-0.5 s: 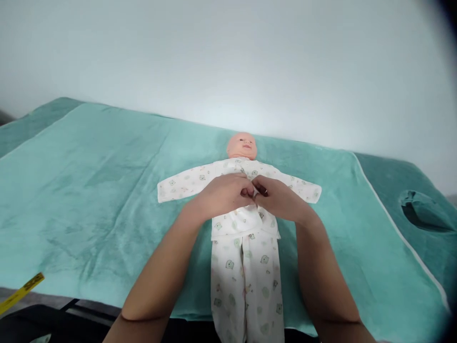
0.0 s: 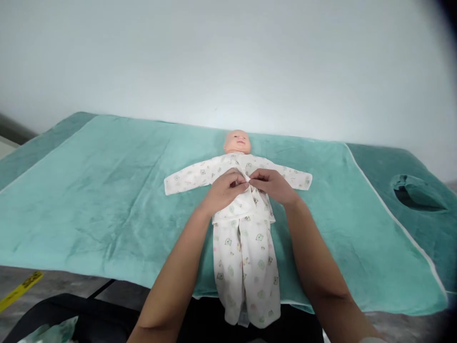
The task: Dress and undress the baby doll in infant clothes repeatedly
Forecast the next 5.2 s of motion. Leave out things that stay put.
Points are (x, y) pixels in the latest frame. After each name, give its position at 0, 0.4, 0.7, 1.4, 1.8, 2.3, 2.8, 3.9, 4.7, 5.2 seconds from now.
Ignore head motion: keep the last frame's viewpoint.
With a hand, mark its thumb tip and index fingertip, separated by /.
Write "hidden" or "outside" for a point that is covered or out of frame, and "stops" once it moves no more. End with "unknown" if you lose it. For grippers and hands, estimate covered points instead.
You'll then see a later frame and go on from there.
white patterned baby pants: (246, 265) (246, 265) (246, 265) (246, 265) (246, 265) (246, 265) (246, 265) (246, 265) (246, 265) (244, 251)
left hand: (248, 183)/(245, 189) (249, 182)/(247, 186) (251, 184)/(250, 189) (251, 188)/(249, 194) (251, 187)/(250, 192) (247, 186)/(247, 187) (245, 186)/(247, 189) (218, 184)/(219, 179) (161, 186)/(160, 181) unknown
right hand: (251, 181)/(252, 184) (255, 179)/(256, 183) (255, 180)/(254, 184) (257, 183)/(252, 187) (255, 195)/(253, 186) (253, 193)/(251, 185) (250, 190)/(251, 186) (275, 175)/(273, 173) (313, 179)/(317, 174) (263, 192)/(259, 194)

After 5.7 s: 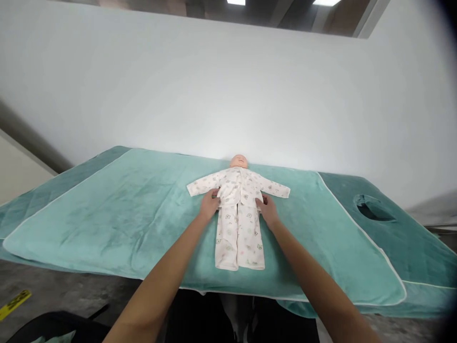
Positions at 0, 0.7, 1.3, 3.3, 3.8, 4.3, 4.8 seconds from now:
crumpled white baby clothes with teal prints: (54, 339) (54, 339) (54, 339) hidden (233, 219) (309, 195) (310, 213)
left hand: (220, 199)/(222, 191) (241, 199)/(240, 185) (237, 200)/(239, 191) unknown
right hand: (257, 197)/(258, 194) (244, 204)/(240, 196) (243, 212)/(240, 213) (281, 232)/(277, 232) unknown

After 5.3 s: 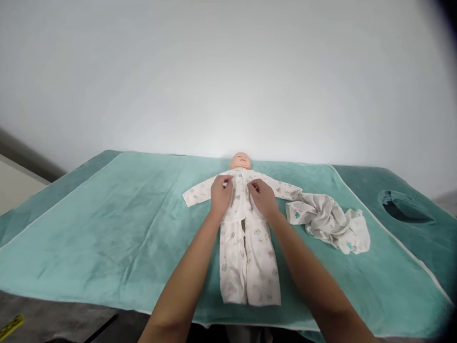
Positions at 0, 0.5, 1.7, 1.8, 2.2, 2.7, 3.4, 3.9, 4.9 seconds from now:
left hand: (231, 178)/(234, 175) (234, 172)/(241, 169) (235, 180)/(242, 178) (235, 181)/(243, 179) (235, 181)/(243, 180) (238, 186)/(244, 184) (235, 194)/(245, 192) (237, 193)/(248, 191) (206, 189)/(206, 192)
right hand: (250, 181)/(250, 186) (241, 173)/(245, 177) (241, 182)/(246, 187) (243, 182)/(248, 188) (248, 180)/(252, 185) (248, 180)/(251, 185) (249, 199)/(254, 203) (250, 192)/(248, 196) (294, 187)/(292, 190)

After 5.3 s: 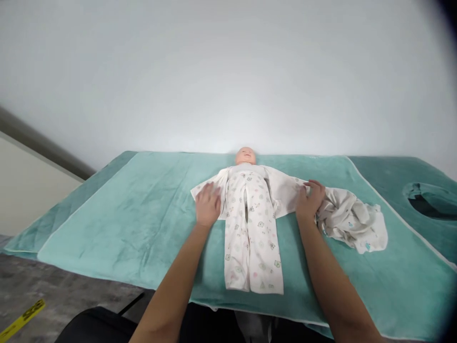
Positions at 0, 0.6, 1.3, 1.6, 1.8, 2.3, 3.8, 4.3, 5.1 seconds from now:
white patterned baby shirt: (247, 189) (247, 188) (247, 188) (247, 188) (247, 188) (247, 188) (232, 195) (235, 193) (272, 191)
left hand: (222, 199)/(224, 191) (215, 196)/(217, 189) (216, 198)/(219, 190) (217, 197)/(219, 190) (215, 196)/(215, 186) (223, 177)/(222, 170) (213, 184)/(207, 171) (211, 186)/(209, 180) (273, 182)/(269, 171)
right hand: (300, 187)/(299, 185) (270, 193)/(274, 180) (270, 193)/(272, 181) (270, 193)/(272, 181) (273, 194)/(272, 183) (244, 174)/(240, 171) (223, 172)/(224, 171) (244, 174)/(242, 167) (301, 184)/(299, 183)

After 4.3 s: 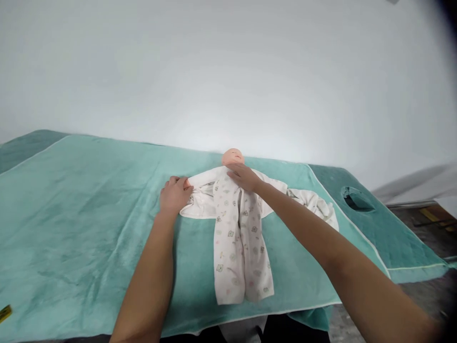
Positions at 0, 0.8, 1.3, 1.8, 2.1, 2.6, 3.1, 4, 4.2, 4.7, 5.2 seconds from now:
baby doll: (236, 197) (236, 195) (227, 195) (225, 193) (221, 192) (220, 196) (225, 197) stops
white patterned baby shirt: (218, 195) (250, 193) (252, 194) (248, 192) (245, 192) (245, 196) (249, 197) (229, 195) stops
white patterned baby pants: (241, 238) (241, 238) (241, 238) (241, 238) (241, 238) (241, 238) (241, 238) (236, 246) (238, 248) (241, 255) (239, 256)
left hand: (192, 188)/(188, 180) (258, 184)/(253, 173) (256, 186)/(254, 177) (250, 172)/(250, 169) (246, 172)/(244, 166) (254, 185)/(251, 178) (212, 184)/(210, 180) (217, 199)/(210, 199) (214, 200)/(208, 205) (219, 221)/(211, 216) (210, 211)/(202, 222)
right hand: (230, 175)/(227, 168) (279, 187)/(277, 186) (283, 187)/(280, 187) (286, 187)/(284, 187) (288, 187)/(287, 187) (285, 185)/(284, 187) (270, 188)/(268, 184) (244, 184)/(242, 193) (242, 198)/(243, 194) (247, 200)/(253, 210) (244, 215)/(247, 214)

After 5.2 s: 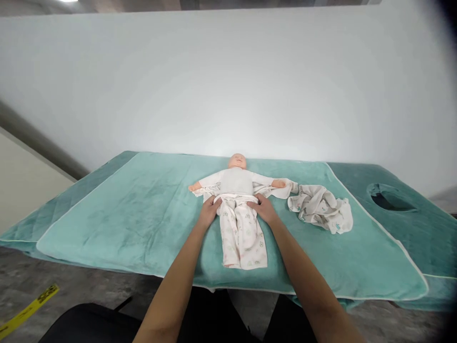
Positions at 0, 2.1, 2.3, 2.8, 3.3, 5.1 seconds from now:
white patterned baby shirt: (241, 191) (241, 191) (241, 191) (241, 191) (241, 191) (219, 220)
white patterned baby pants: (241, 231) (242, 244) (244, 245) (247, 264) (253, 290) hidden
left hand: (222, 198)/(217, 207) (237, 271)/(229, 225) (239, 268)/(233, 228) (238, 271)/(238, 239) (221, 289)/(235, 262) (212, 210)/(207, 200)
right hand: (249, 202)/(253, 204) (252, 270)/(254, 227) (249, 265)/(254, 232) (256, 268)/(258, 259) (266, 249)/(264, 243) (241, 163)/(246, 167)

